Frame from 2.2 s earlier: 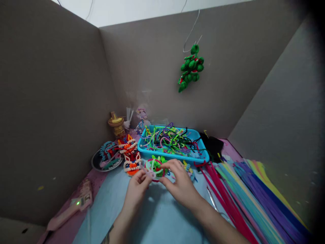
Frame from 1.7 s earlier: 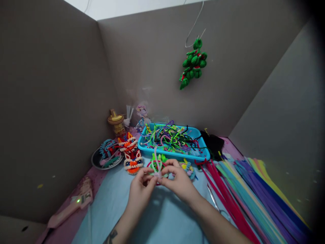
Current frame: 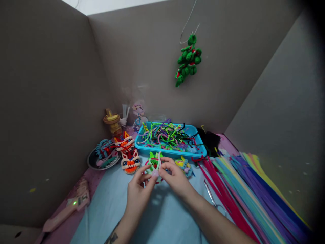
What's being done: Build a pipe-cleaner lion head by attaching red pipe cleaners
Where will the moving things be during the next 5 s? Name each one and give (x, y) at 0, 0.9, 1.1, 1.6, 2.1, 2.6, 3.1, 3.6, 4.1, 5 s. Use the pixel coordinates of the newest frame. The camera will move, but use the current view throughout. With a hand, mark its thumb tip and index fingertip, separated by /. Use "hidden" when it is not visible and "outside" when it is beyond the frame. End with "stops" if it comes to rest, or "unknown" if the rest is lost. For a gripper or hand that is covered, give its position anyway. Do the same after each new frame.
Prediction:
left hand: (157, 175)/(151, 166) (159, 176)/(153, 167) (158, 175)/(153, 167) (157, 176)/(155, 168) (156, 177)/(154, 168) (155, 174)/(151, 165) (151, 171)/(145, 163) (154, 174)/(148, 166) (156, 176)/(151, 171) (154, 173)/(149, 171)
right hand: (158, 170)/(160, 175) (168, 165)/(163, 166) (169, 164)/(165, 167) (166, 168)/(161, 170) (162, 174)/(162, 176) (159, 181)/(157, 174) (157, 184)/(153, 190) (159, 172)/(159, 172) (160, 172)/(159, 175) (157, 183)/(154, 190)

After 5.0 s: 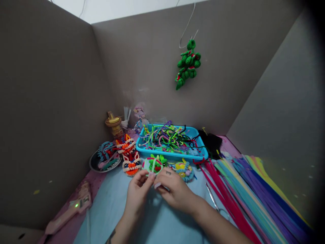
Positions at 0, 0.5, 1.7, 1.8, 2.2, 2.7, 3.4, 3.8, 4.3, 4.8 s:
pink, mint and red pipe-cleaner lion head frame: (153, 170) (159, 177) (155, 173) (155, 173) (155, 173) (158, 175) (155, 174) stops
left hand: (155, 175)/(150, 173) (161, 181)/(160, 179) (157, 176)/(149, 172) (157, 176)/(149, 172) (157, 177)/(149, 172) (157, 177)/(149, 174) (155, 175)/(145, 173) (154, 175)/(144, 173) stops
right hand: (158, 186)/(155, 193) (163, 178)/(161, 178) (158, 175)/(160, 177) (158, 175)/(159, 178) (157, 175)/(161, 180) (170, 165)/(163, 164) (164, 175)/(160, 178) (166, 181)/(161, 179) (162, 181)/(157, 188) (155, 197)/(150, 204)

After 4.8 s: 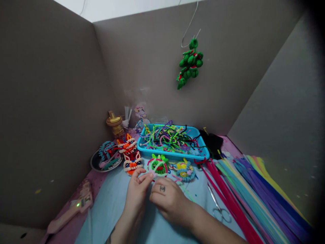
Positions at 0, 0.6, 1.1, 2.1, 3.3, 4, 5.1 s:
left hand: (154, 174)/(144, 171) (157, 175)/(148, 175) (159, 177)/(148, 177) (157, 174)/(146, 173) (157, 175)/(146, 172) (159, 177)/(148, 173) (160, 178)/(156, 171)
right hand: (157, 196)/(152, 203) (161, 174)/(163, 178) (161, 176)/(161, 179) (158, 186)/(153, 192) (163, 173)/(164, 175) (161, 172)/(163, 175) (162, 169)/(164, 174)

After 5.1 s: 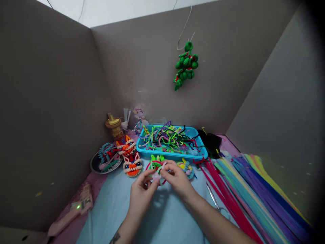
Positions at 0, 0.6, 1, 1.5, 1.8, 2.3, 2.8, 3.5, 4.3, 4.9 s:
pink, mint and red pipe-cleaner lion head frame: (156, 174) (156, 175) (157, 175) (155, 174) (153, 173) (151, 170) (151, 171) (151, 169) (153, 170) (156, 172)
left hand: (159, 179)/(155, 172) (158, 177)/(154, 171) (159, 178)/(155, 171) (156, 176)/(152, 170) (155, 175)/(150, 168) (152, 173)/(147, 167) (152, 173)/(146, 167) (152, 175)/(147, 167) (153, 173)/(149, 165) (159, 178)/(157, 172)
right hand: (161, 170)/(163, 175) (166, 168)/(164, 169) (165, 170)/(164, 173) (163, 178)/(158, 178) (162, 180)/(155, 175) (161, 179)/(158, 174) (162, 179)/(153, 174) (161, 182)/(150, 179) (163, 178)/(160, 173) (160, 173)/(161, 179)

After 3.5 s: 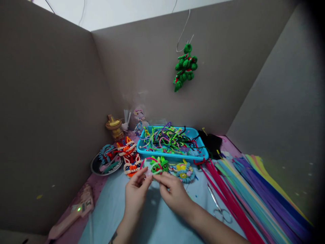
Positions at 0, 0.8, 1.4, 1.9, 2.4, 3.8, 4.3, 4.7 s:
pink, mint and red pipe-cleaner lion head frame: (151, 171) (154, 172) (157, 174) (158, 174) (159, 176) (158, 174) (154, 172) (155, 172)
left hand: (152, 176)/(147, 168) (154, 175)/(150, 166) (160, 180)/(157, 173) (158, 178)/(149, 165) (160, 179)/(150, 167) (160, 178)/(152, 167) (153, 173)/(145, 168) (156, 175)/(148, 170)
right hand: (162, 183)/(151, 180) (163, 180)/(161, 175) (160, 175)/(161, 181) (161, 176)/(162, 181) (163, 174)/(160, 175) (162, 172)/(161, 176) (162, 175)/(158, 177) (159, 177)/(157, 180)

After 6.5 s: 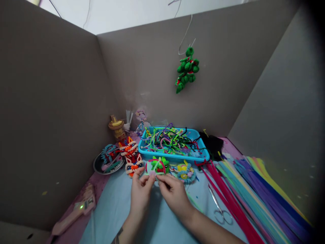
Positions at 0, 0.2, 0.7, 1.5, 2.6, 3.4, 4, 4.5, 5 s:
pink, mint and red pipe-cleaner lion head frame: (154, 171) (155, 172) (153, 172) (163, 181) (161, 180) (159, 176) stops
left hand: (155, 174)/(145, 169) (156, 174)/(145, 172) (154, 172)/(144, 171) (164, 183)/(154, 175) (160, 178)/(151, 172) (161, 178)/(153, 171) (161, 178)/(152, 173) stops
right hand: (160, 181)/(153, 181) (159, 183)/(160, 180) (160, 178)/(163, 171) (166, 175)/(166, 178) (163, 175)/(165, 180) (162, 173)/(165, 175) (164, 174)/(160, 176) (164, 175)/(163, 180) (163, 176)/(165, 181)

